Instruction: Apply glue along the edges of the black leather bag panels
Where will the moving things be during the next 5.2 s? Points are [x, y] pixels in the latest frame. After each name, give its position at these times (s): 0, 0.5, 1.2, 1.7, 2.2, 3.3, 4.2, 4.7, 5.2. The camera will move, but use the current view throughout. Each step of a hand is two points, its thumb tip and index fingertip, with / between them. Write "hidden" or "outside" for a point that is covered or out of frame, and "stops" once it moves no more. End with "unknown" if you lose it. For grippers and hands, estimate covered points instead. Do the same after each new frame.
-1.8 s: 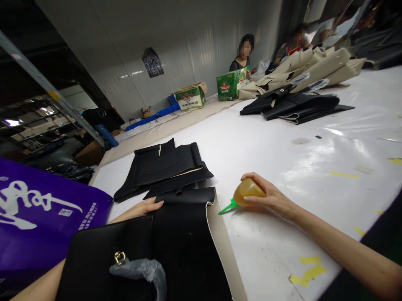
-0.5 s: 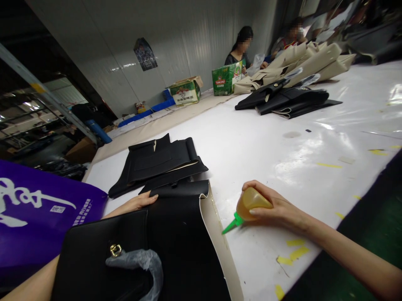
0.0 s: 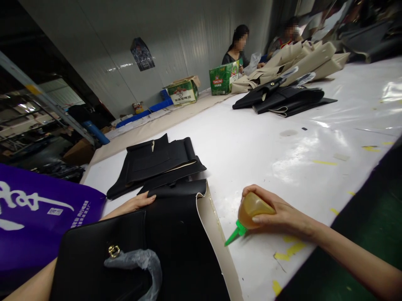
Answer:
black leather bag with gold clasp: [146, 246] [146, 248] [145, 254] [144, 257] [142, 261] [119, 205] [126, 237] [130, 254] hidden
amber glue bottle with green nozzle: [252, 212] [259, 226] [269, 242] [276, 262] [282, 276] [339, 226] [335, 239] [258, 211] [231, 191]
right hand: [254, 217]/[246, 196] [261, 235]/[251, 209] [271, 250]/[259, 220] [280, 268]/[262, 231] [286, 284]/[266, 242] [354, 221]/[325, 201] [356, 239]/[323, 204] [255, 215]/[260, 193] [226, 194]/[232, 178]

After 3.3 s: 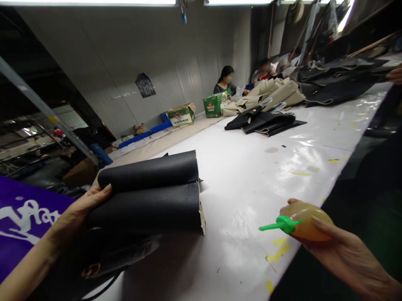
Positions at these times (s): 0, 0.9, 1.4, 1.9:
black leather bag with gold clasp: [138, 213] [141, 243] [143, 260] hidden
amber glue bottle with green nozzle: [303, 222] [296, 229] [245, 214] [225, 201]
right hand: [308, 216]/[293, 204] [303, 224]/[289, 205] [242, 216]/[246, 200] [221, 203]/[226, 190]

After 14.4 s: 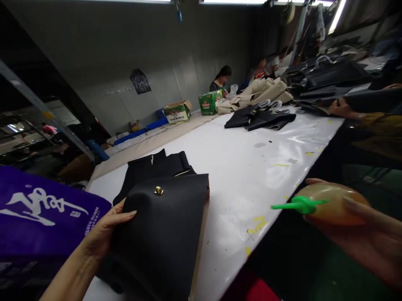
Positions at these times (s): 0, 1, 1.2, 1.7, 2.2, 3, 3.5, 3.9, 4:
black leather bag with gold clasp: [160, 234] [164, 219] [164, 219] [165, 220] [165, 221] [165, 223] [167, 220] [167, 216] [167, 216]
amber glue bottle with green nozzle: hidden [225, 185] [225, 187] [225, 193] [224, 207] [224, 214] [224, 200] [225, 189] [225, 185]
left hand: [139, 214]/[142, 198] [147, 211]/[148, 197] [148, 210]/[148, 197] [149, 210]/[149, 196] [148, 211]/[149, 195] [148, 211]/[150, 195] [149, 211]/[150, 195] [153, 209]/[151, 197] [153, 209]/[151, 197]

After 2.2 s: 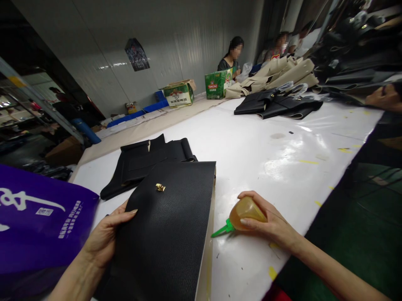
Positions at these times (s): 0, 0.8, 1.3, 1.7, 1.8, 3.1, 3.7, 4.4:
black leather bag with gold clasp: [163, 229] [163, 232] [165, 227] [166, 220] [166, 220] [168, 213] [167, 214] [166, 225]
amber glue bottle with green nozzle: [246, 216] [245, 227] [245, 206] [244, 190] [244, 184] [242, 172] [241, 182] [245, 210]
left hand: [140, 217]/[143, 192] [140, 217]/[144, 193] [142, 216]/[145, 191] [147, 214]/[146, 193] [147, 213]/[146, 193] [150, 210]/[145, 196] [150, 210]/[147, 195] [143, 212]/[146, 193]
right hand: [241, 215]/[241, 198] [243, 227]/[242, 206] [241, 210]/[242, 194] [241, 193]/[242, 180] [241, 189]/[244, 177] [238, 175]/[242, 163] [238, 183]/[239, 172] [241, 210]/[242, 195]

